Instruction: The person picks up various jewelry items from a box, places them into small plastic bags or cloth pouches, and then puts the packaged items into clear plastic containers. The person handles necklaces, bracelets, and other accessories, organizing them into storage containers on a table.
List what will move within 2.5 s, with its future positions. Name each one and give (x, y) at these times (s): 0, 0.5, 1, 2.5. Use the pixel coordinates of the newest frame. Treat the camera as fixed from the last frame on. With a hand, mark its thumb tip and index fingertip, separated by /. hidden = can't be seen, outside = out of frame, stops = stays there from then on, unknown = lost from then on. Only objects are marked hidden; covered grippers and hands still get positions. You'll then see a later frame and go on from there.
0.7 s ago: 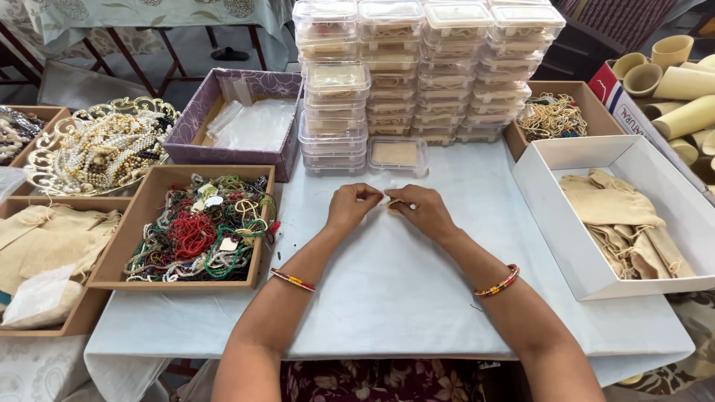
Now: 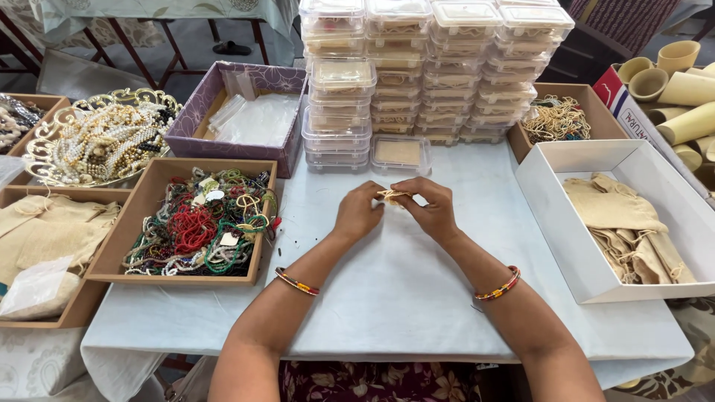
cream beaded strand: (391, 195) (381, 206) hidden (399, 208)
small clear plastic bag: (392, 205) (391, 191) (389, 176) (403, 198)
right hand: (394, 200)/(393, 190) (390, 210)/(387, 209) (392, 205)/(388, 203) (401, 194)/(406, 191)

